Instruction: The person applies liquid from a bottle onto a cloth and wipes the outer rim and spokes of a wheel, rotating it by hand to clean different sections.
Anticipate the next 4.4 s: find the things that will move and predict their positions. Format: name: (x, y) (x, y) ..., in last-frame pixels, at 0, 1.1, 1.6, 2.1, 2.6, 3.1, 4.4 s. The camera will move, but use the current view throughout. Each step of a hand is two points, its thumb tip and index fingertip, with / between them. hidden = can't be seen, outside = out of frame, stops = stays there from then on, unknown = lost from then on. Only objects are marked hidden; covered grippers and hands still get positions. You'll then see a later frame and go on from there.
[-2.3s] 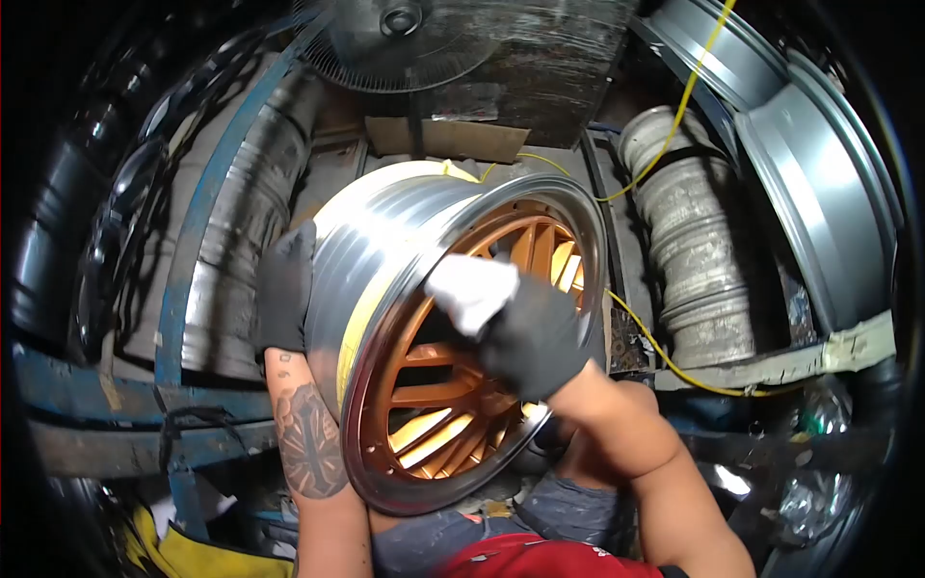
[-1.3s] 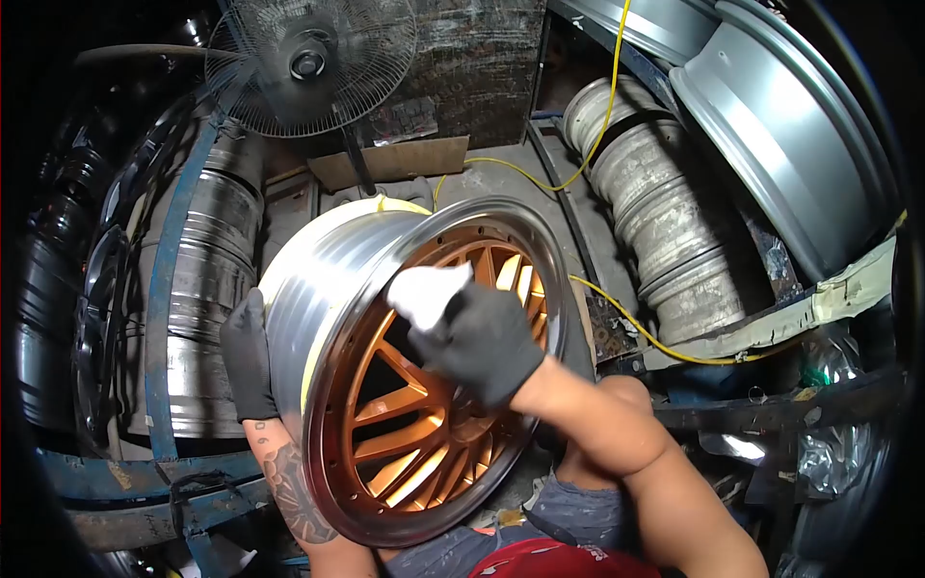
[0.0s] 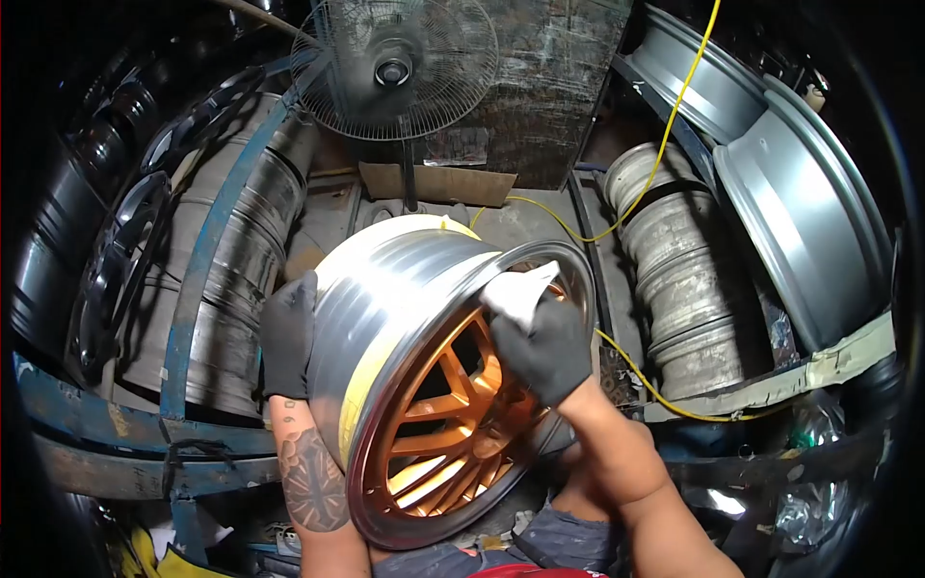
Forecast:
copper-spoked wheel with silver rim: (441, 376) (441, 375) (432, 372) (421, 369) (413, 371) (414, 372) (422, 368)
white cloth: (519, 292) (486, 325) (546, 281) (507, 249) (488, 251) (493, 273) (552, 264)
left hand: (312, 274)/(314, 294) (310, 274)/(312, 291) (304, 278)/(306, 297) (300, 279)/(300, 290) (294, 282)/(295, 296) (299, 281)/(303, 300) (290, 286)/(294, 308)
right hand: (503, 310)/(502, 292) (477, 340)/(493, 325) (528, 295)/(523, 287) (485, 258)/(487, 267) (450, 296)/(449, 261) (448, 305)/(447, 291) (524, 263)/(518, 247)

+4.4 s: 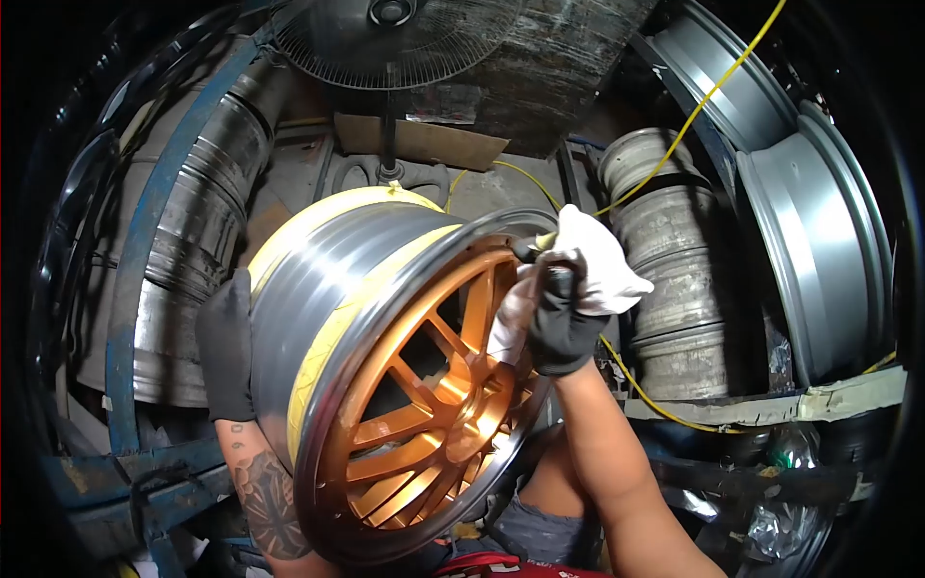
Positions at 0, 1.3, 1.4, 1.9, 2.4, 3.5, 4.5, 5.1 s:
copper-spoked wheel with silver rim: (402, 368) (398, 370) (403, 363) (386, 374) (380, 381) (387, 375) (400, 393) (406, 384)
white cloth: (581, 272) (556, 282) (491, 367) (566, 314) (532, 313) (515, 337) (423, 453) (438, 446)
left hand: (244, 271)/(249, 294) (247, 265)/(257, 284) (248, 263)/(256, 283) (231, 304)/(241, 310) (237, 368)/(244, 374) (233, 357)/(239, 346) (239, 334)/(238, 318) (246, 325)/(246, 307)
right hand: (545, 266)/(540, 245) (475, 296)/(475, 277) (425, 363)/(415, 339) (543, 329)/(530, 313) (518, 317)/(499, 316) (482, 367)/(472, 321) (432, 397)/(428, 365) (435, 412)/(431, 384)

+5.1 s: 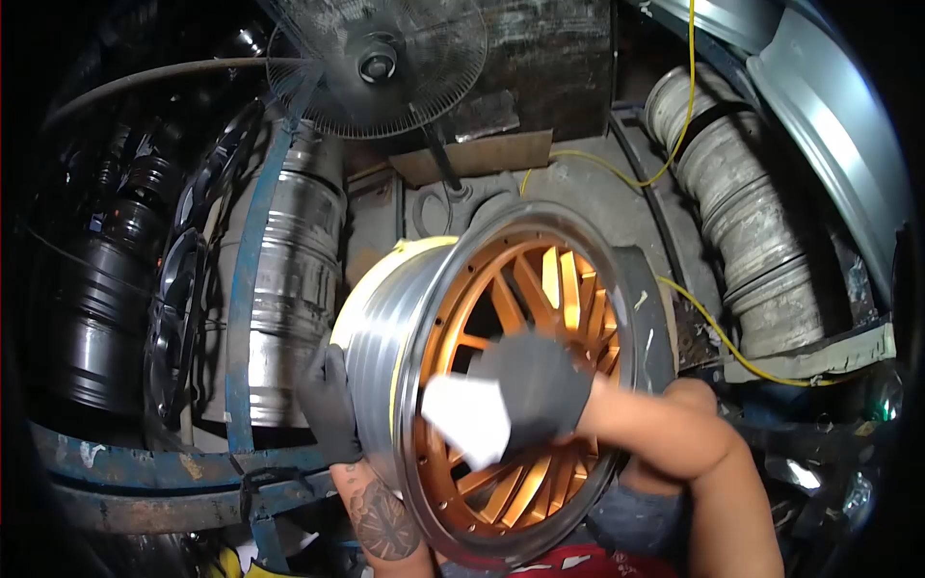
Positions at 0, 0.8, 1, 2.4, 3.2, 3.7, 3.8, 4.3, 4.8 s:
copper-spoked wheel with silver rim: (477, 376) (484, 376) (485, 381) (490, 380) (480, 383) (490, 380) (492, 378) (510, 372) (501, 384)
white cloth: (467, 416) (493, 337) (535, 244) (549, 252) (509, 337) (498, 383) (536, 287) (507, 361) (614, 287)
left hand: (333, 346)/(334, 334) (338, 339)/(336, 328) (342, 337)/(338, 326) (342, 333)/(342, 325) (340, 337)/(339, 326) (345, 329)/(347, 319) (346, 331)/(349, 318) (346, 328)/(352, 323) (341, 328)/(339, 318)
right hand: (460, 387)/(458, 364) (484, 348)/(490, 324) (495, 331)/(492, 299) (510, 322)/(511, 305) (494, 368)/(501, 350) (496, 408)/(502, 387) (500, 367)/(512, 350) (513, 342)/(519, 321) (611, 247)/(582, 247)

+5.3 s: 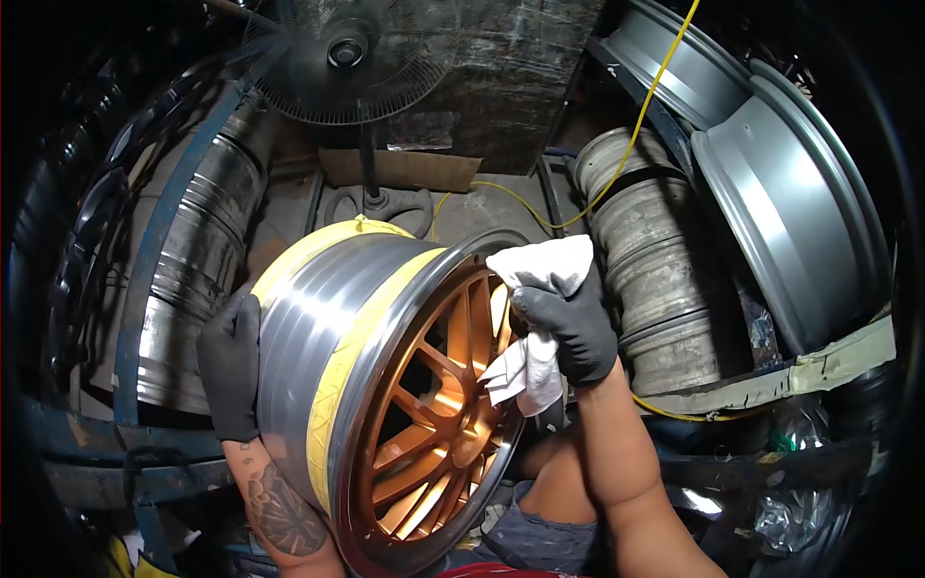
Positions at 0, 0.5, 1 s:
white cloth: (538, 296) (468, 280) (441, 312)
right hand: (516, 289)/(507, 269) (462, 310)/(457, 298) (415, 403)/(409, 366)

